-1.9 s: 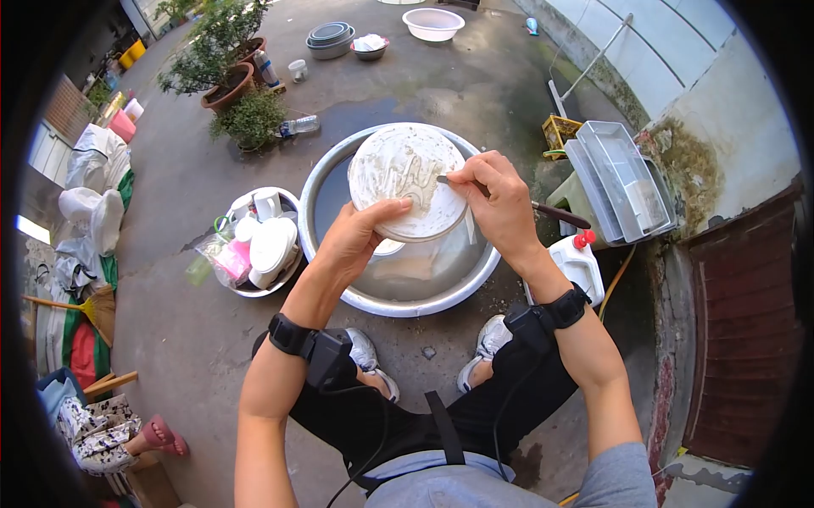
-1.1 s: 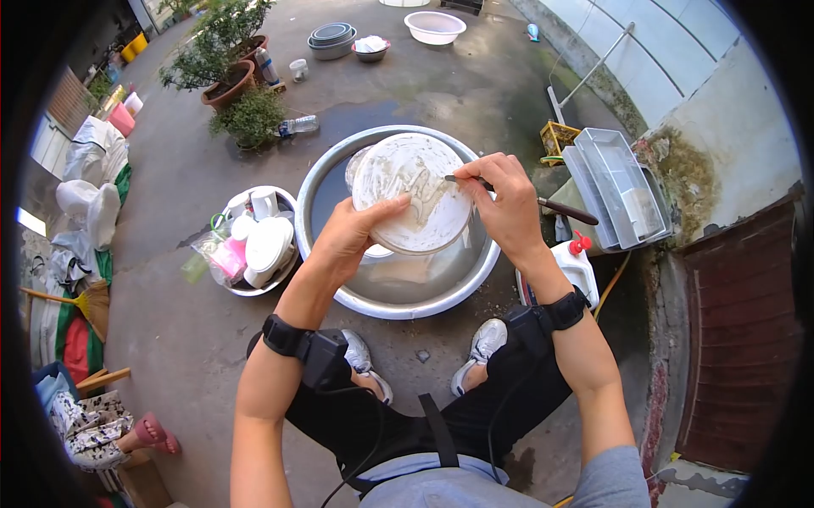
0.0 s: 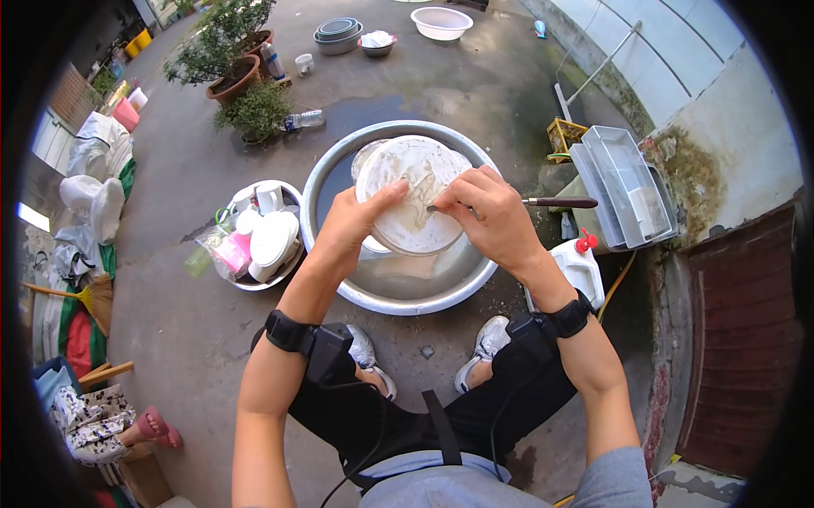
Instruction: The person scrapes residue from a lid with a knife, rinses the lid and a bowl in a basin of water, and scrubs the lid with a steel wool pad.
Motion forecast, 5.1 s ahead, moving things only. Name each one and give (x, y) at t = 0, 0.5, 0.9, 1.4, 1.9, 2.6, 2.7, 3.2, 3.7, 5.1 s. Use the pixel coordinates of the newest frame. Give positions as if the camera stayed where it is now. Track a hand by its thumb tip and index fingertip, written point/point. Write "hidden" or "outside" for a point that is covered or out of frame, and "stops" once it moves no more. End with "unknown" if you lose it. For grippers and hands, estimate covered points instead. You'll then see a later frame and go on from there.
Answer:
round white plastic lid: (413, 192) (415, 191) (415, 193) (415, 201) (416, 198) (415, 188) (417, 189) (404, 156) (400, 149) (405, 155)
knife with dark brown handle: (547, 202) (550, 201) (550, 204) (541, 203) (548, 199) (546, 209) (552, 213) (547, 217) (552, 223) (563, 225)
left hand: (403, 186)/(404, 183) (405, 185)/(406, 184) (404, 185)/(405, 184) (404, 188)/(407, 188) (406, 186)/(409, 185) (400, 174)/(407, 177) (394, 164)/(408, 171) (380, 173)/(391, 170) (390, 179)/(385, 168) (391, 170)/(403, 160)
right hand: (449, 205)/(451, 204) (455, 196)/(458, 195) (458, 198)/(458, 198) (444, 219)/(443, 216) (455, 204)/(457, 201) (447, 205)/(448, 201) (456, 194)/(457, 188) (456, 189)/(451, 183) (464, 185)/(458, 172) (480, 170)/(473, 159)

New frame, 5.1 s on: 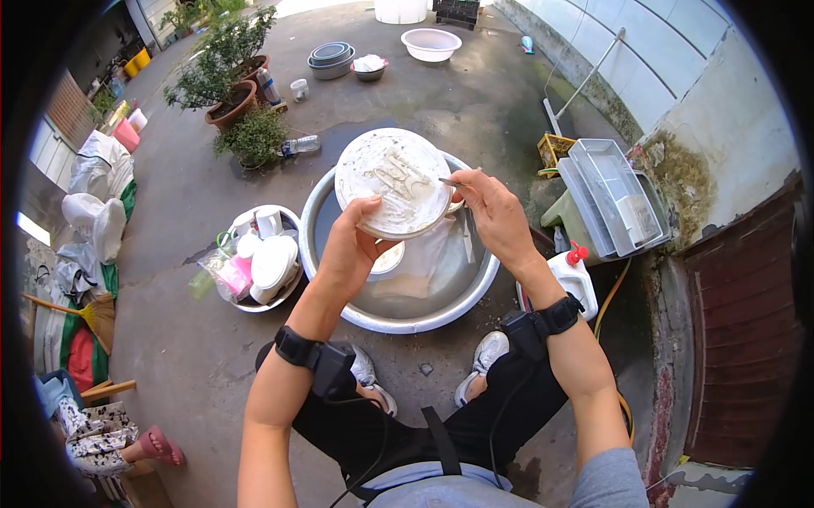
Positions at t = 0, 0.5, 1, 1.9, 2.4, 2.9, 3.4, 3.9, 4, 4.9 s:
knife with dark brown handle: (544, 239) (550, 230) (545, 232) (544, 232) (536, 236) (535, 239) (537, 234) (539, 222) (543, 226) (536, 221)
left hand: (379, 197)/(392, 186) (397, 216)/(397, 195) (391, 207)/(389, 190) stops
right hand: (464, 192)/(456, 182) (468, 182)/(473, 182) (462, 186)/(465, 183) (456, 194)/(461, 193) (451, 195)/(452, 194) (451, 192)/(456, 192) (452, 196)/(447, 193) (451, 205)/(449, 201) (457, 200)/(456, 194) (447, 209)/(444, 209)

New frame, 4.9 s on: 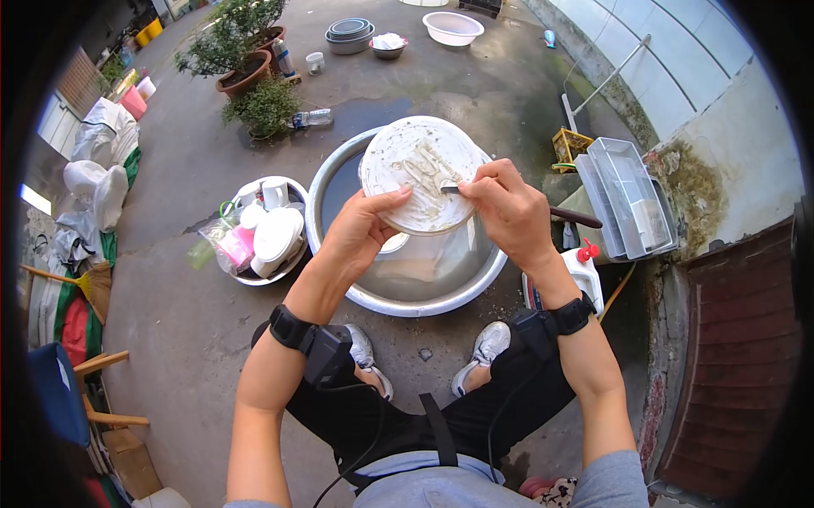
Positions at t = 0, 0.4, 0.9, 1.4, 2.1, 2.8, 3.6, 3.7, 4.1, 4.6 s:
round white plastic lid: (421, 174) (420, 175) (422, 178) (419, 177) (416, 172) (410, 167) (404, 161) stops
knife with dark brown handle: (563, 213) (562, 214) (563, 220) (564, 211) (563, 227) (559, 220) (561, 227) stops

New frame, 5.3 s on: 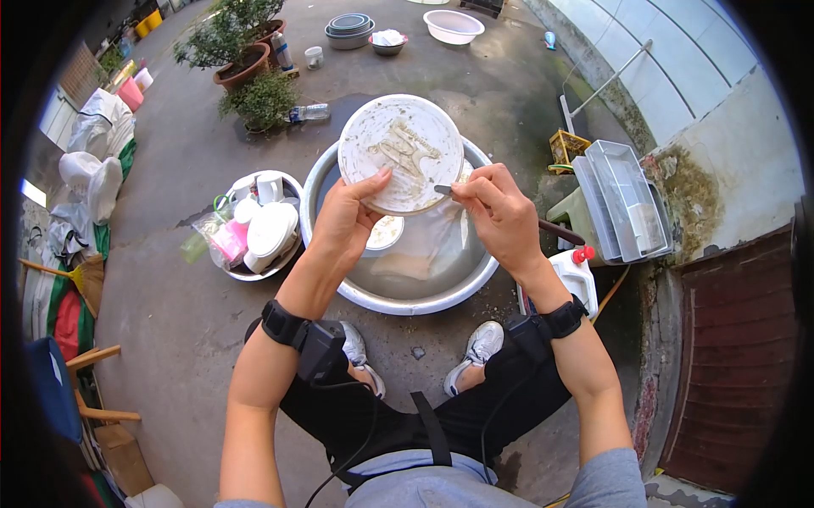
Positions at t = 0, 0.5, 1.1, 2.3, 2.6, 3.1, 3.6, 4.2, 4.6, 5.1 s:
round white plastic lid: (401, 154) (406, 158) (412, 164) (377, 165) (373, 158) (390, 165) (389, 159) (390, 160) (385, 158) (381, 158)
knife with dark brown handle: (551, 227) (555, 229) (554, 229) (529, 232) (528, 241) (544, 245) (564, 228) (559, 234) (558, 233) (552, 232)
right hand: (461, 193)/(465, 192) (471, 184)/(475, 181) (468, 183)/(471, 180) (441, 184)/(443, 178) (447, 176)/(445, 168) (464, 173)/(463, 160) (481, 169)/(484, 165) (471, 177)/(475, 173) (467, 185)/(468, 181) (461, 187)/(463, 184)

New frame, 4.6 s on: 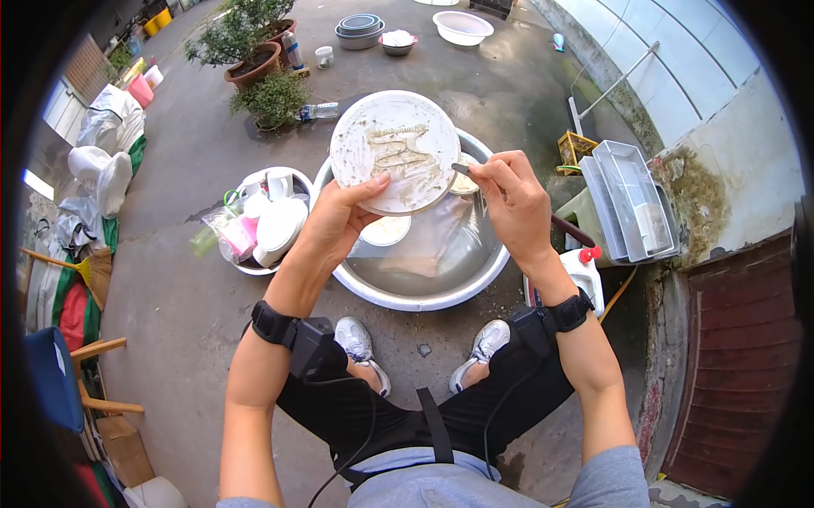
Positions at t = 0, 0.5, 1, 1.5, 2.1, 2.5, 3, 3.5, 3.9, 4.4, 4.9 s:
round white plastic lid: (396, 151) (391, 151) (398, 155) (395, 151) (396, 156) (397, 155) (400, 160) (398, 157) (402, 164) (408, 172) (409, 165)
knife with dark brown handle: (563, 226) (558, 225) (551, 226) (552, 223) (546, 224) (551, 224) (543, 229) (547, 226) (536, 240) (551, 222) (554, 222)
left hand: (386, 176)/(391, 164) (380, 174)/(386, 161) (391, 177)/(397, 165) (389, 176)/(393, 162) (391, 179)/(397, 168) (392, 179)/(398, 166) (396, 183)/(400, 172) (396, 181)/(400, 166) (380, 157)/(398, 157) (392, 185)/(402, 174) (400, 185)/(405, 167)
right hand: (475, 178)/(476, 175) (469, 181)/(471, 177) (462, 180)/(466, 177) (459, 178)/(464, 177) (459, 179)/(462, 177) (467, 172)/(469, 170) (456, 179)/(460, 177) (464, 167)/(469, 165) (452, 176)/(455, 170) (469, 169)/(470, 164) (473, 165)/(471, 161)

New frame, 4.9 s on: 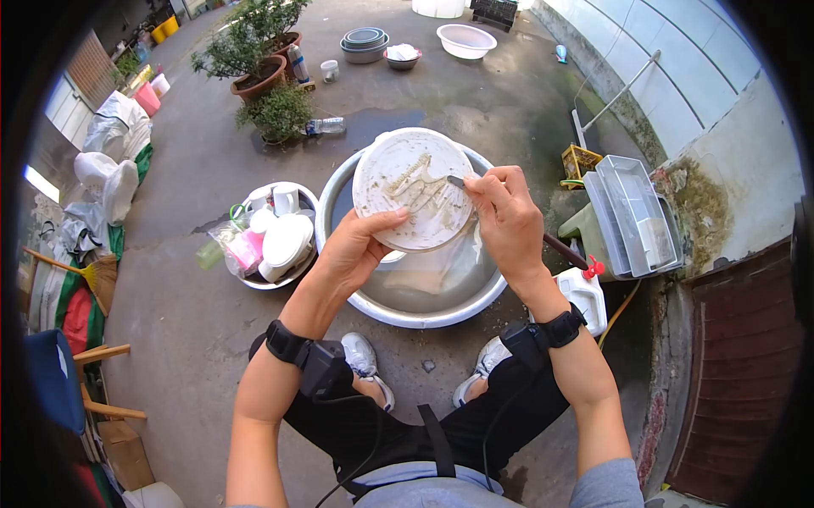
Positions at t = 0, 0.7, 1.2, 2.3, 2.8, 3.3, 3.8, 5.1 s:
knife with dark brown handle: (556, 245) (550, 247) (549, 248) (543, 245) (552, 243) (555, 248) (539, 253) (538, 247)
left hand: (405, 210)/(409, 191) (412, 208)/(412, 185) (406, 199)/(408, 181) (392, 193)/(401, 180) (398, 197)/(404, 186) (402, 199)/(406, 184) (397, 195)/(403, 182) (389, 190)/(397, 178)
right hand: (477, 189)/(475, 185) (465, 192)/(466, 189) (472, 192)/(467, 184) (455, 209)/(449, 201) (468, 194)/(462, 185) (477, 193)/(474, 182) (456, 203)/(452, 198) (449, 212)/(438, 204)

